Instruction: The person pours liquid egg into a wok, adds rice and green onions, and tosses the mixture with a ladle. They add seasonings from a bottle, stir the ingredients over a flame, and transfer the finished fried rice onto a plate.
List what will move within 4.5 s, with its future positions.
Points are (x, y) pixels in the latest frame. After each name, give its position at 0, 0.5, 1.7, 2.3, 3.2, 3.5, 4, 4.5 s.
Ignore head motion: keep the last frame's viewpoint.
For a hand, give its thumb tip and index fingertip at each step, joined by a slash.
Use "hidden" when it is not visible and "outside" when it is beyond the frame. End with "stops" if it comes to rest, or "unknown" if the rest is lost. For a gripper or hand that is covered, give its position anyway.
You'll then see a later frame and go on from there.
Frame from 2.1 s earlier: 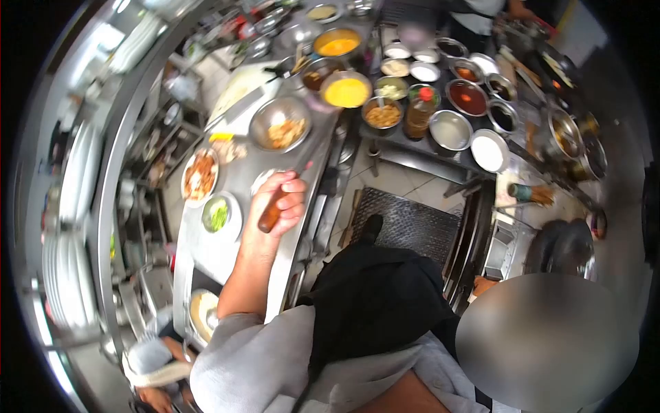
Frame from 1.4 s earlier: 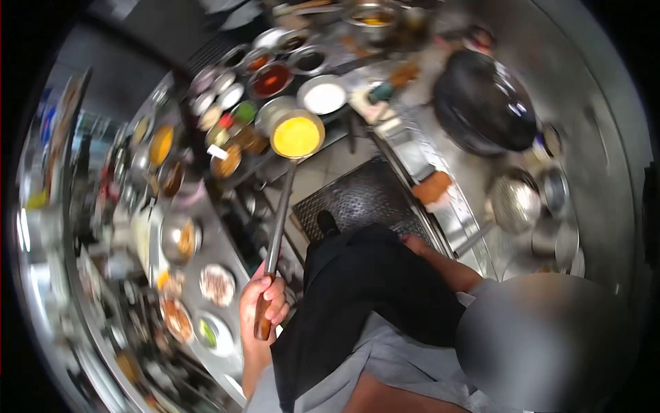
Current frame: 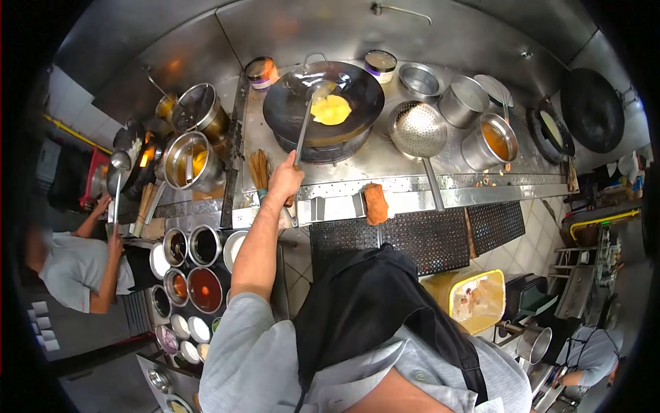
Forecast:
metal ladle with wooden handle: (304, 129) (315, 131) (333, 132) (305, 139) (300, 136) (300, 131) (304, 135) (297, 125)
left hand: (299, 171)/(292, 149) (310, 167)/(303, 149) (337, 164)/(334, 159) (301, 189)/(287, 169) (291, 173)/(289, 155) (302, 167)/(295, 150) (296, 175)/(293, 156) (285, 167)/(281, 147)

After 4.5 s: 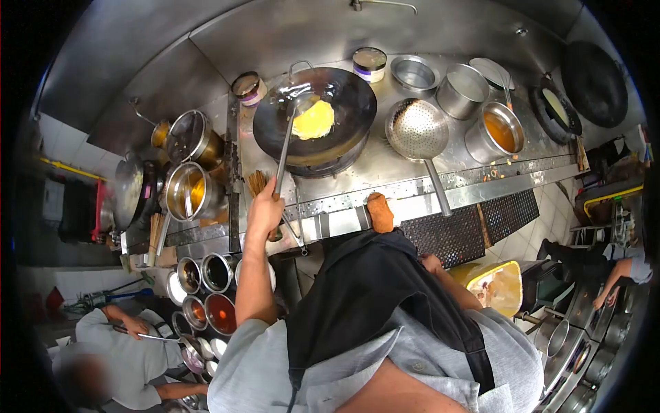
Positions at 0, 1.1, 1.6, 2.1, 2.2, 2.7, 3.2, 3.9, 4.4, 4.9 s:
metal ladle with wooden handle: (285, 150) (289, 162) (291, 167) (294, 167) (297, 164) (286, 166) (285, 152) (296, 166) (295, 160) (298, 156)
orange cloth: (379, 213) (379, 213) (379, 213) (379, 213) (379, 213) (379, 213) (379, 213) (377, 211) (413, 206) (426, 213)
left hand: (279, 196)/(273, 175) (286, 206)/(279, 186) (283, 212)/(278, 190) (286, 218)/(279, 197) (287, 223)/(280, 201) (273, 232)/(266, 207) (284, 197)/(279, 176) (283, 211)/(279, 191) (282, 208)/(277, 188) (286, 211)/(279, 190)
right hand: (417, 258)/(418, 260) (421, 265)/(419, 266) (417, 261)/(418, 263) (416, 267)/(420, 265) (415, 270)/(419, 268) (414, 261)/(416, 263) (414, 264)/(416, 263) (376, 214)/(384, 198) (415, 198)/(407, 192) (438, 204)/(412, 198)

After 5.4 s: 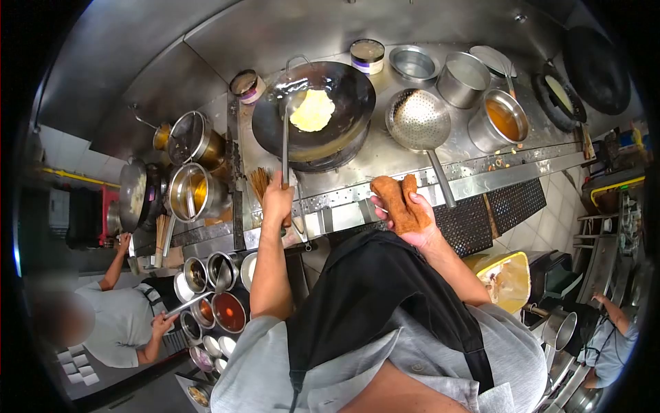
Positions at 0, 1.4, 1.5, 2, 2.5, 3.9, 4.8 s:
metal ladle with wooden handle: (286, 145) (285, 163) (281, 173) (279, 165) (288, 136) (294, 163) (294, 163)
large black wok: (313, 112) (320, 137) (315, 129) (316, 130) (309, 112) stops
orange cloth: (400, 203) (354, 213) (344, 186) (350, 193) (333, 163) (387, 204) (387, 204)
left hand: (291, 186)/(281, 169) (272, 234)/(264, 207) (265, 243)/(258, 215) (269, 238)/(261, 213) (288, 180)/(282, 164) (419, 333)/(419, 333) (416, 330)/(416, 329)
right hand: (414, 189)/(384, 187) (351, 194)/(345, 194) (345, 176)/(339, 177) (351, 182)/(344, 181) (332, 148)/(327, 151) (376, 219)/(370, 202) (385, 199)/(393, 189)

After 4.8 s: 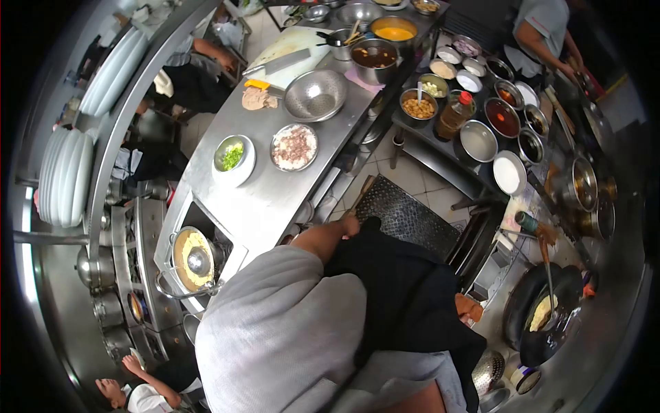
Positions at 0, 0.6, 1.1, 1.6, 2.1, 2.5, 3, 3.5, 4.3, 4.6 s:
metal ladle with wooden handle: (550, 284) (550, 284) (558, 292) (565, 288) (581, 287) (584, 303) (579, 309) (562, 348) (577, 347) (592, 298)
steel rice bowl: (294, 147) (294, 147) (294, 147) (294, 147) (294, 147) (294, 147) (294, 147) (294, 147) (294, 213) (466, 368)
left hand: (349, 235)/(348, 235) (508, 256)/(509, 256) (549, 257)/(555, 261) (558, 242)/(566, 252) (565, 235)/(574, 241) (558, 271)/(562, 271) (556, 277)/(558, 277) (542, 331)/(543, 335) (557, 326)/(556, 328) (572, 278)/(574, 282)
right hand: (468, 310)/(465, 319) (491, 328)/(492, 330) (540, 302)/(540, 305) (530, 297)/(529, 300) (541, 306)/(540, 308) (443, 302)/(444, 296) (450, 300)/(453, 297) (343, 266)/(344, 265) (305, 200)/(296, 203) (451, 377)/(452, 379)

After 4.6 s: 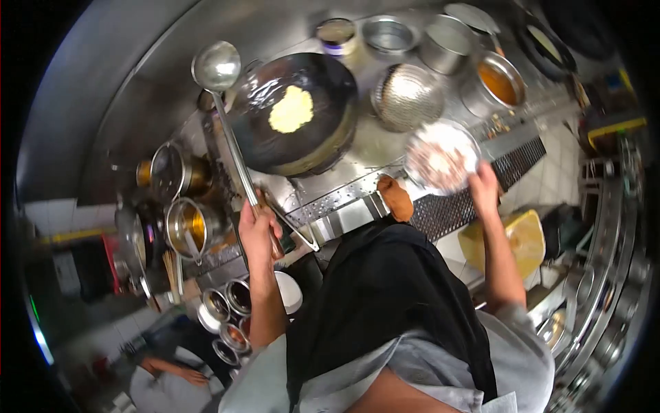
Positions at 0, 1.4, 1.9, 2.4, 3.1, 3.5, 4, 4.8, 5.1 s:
metal ladle with wooden handle: (233, 145) (273, 155) (281, 147) (278, 168) (227, 196) (280, 187) (280, 170) (253, 92) (260, 89)
orange cloth: (395, 198) (395, 198) (395, 198) (395, 198) (395, 198) (395, 198) (395, 198) (383, 190) (390, 195)
steel rice bowl: (441, 157) (514, 338) (493, 358) hidden hidden hidden hidden hidden hidden
small steel green onion bowl: (472, 400) (472, 400) (472, 400) (536, 344) (308, 46) (472, 126) (502, 363) hidden hidden
left hand: (267, 206)/(262, 190) (260, 204)/(260, 182) (271, 190)/(270, 165) (280, 222)/(268, 197) (253, 288)/(231, 267) (266, 250)/(261, 223) (218, 178)/(248, 170) (204, 49)/(209, 61) (211, 45)/(215, 57)
right hand: (469, 174)/(468, 169) (508, 351)/(504, 349) (471, 397)/(469, 392) (522, 356)/(520, 356) (347, 83)/(337, 76) (477, 154)/(480, 160) (496, 364)/(496, 363) (386, 197)/(387, 178) (390, 188)/(387, 174)

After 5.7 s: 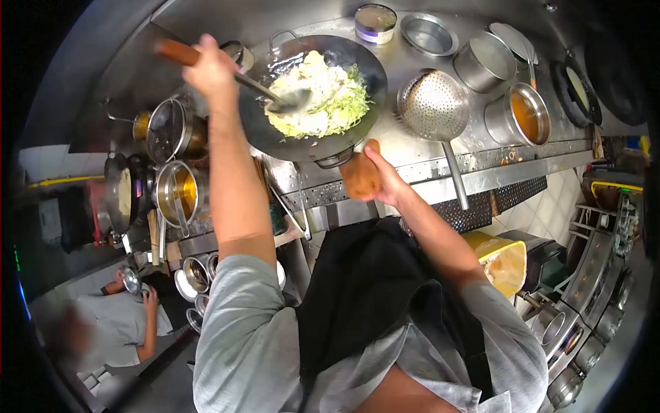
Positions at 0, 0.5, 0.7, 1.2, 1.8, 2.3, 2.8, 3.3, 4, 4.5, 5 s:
metal ladle with wooden handle: (250, 83) (261, 102) (249, 102) (243, 133) (284, 111) (298, 94) (270, 71) (266, 82) (284, 102) (298, 95) (257, 63)
large black wok: (312, 98) (320, 110) (331, 135) (329, 126) (324, 110) (321, 91) (316, 93) (314, 98) (324, 111) (316, 98) (313, 92)
orange cloth: (362, 173) (352, 174) (381, 219) (373, 207) (354, 180) (349, 159) (348, 157) (352, 160) (346, 175) (347, 160) (348, 160)
left hand: (203, 31)/(206, 44) (212, 45)/(216, 63) (179, 49)/(188, 70) (183, 65)/(198, 109) (244, 55)/(248, 76) (251, 34)/(258, 60) (249, 18)/(248, 37) (225, 21)/(226, 38) (238, 31)/(241, 46) (252, 30)/(252, 46) (244, 16)/(243, 36)
right hand: (366, 150)/(351, 162) (351, 165)/(346, 165) (374, 205)/(367, 198) (372, 195)/(366, 190) (354, 172)/(350, 170) (346, 148)/(342, 149) (345, 144)/(340, 145) (345, 148)/(335, 154) (348, 167)/(336, 171) (344, 147)/(335, 151) (345, 145)/(336, 148)

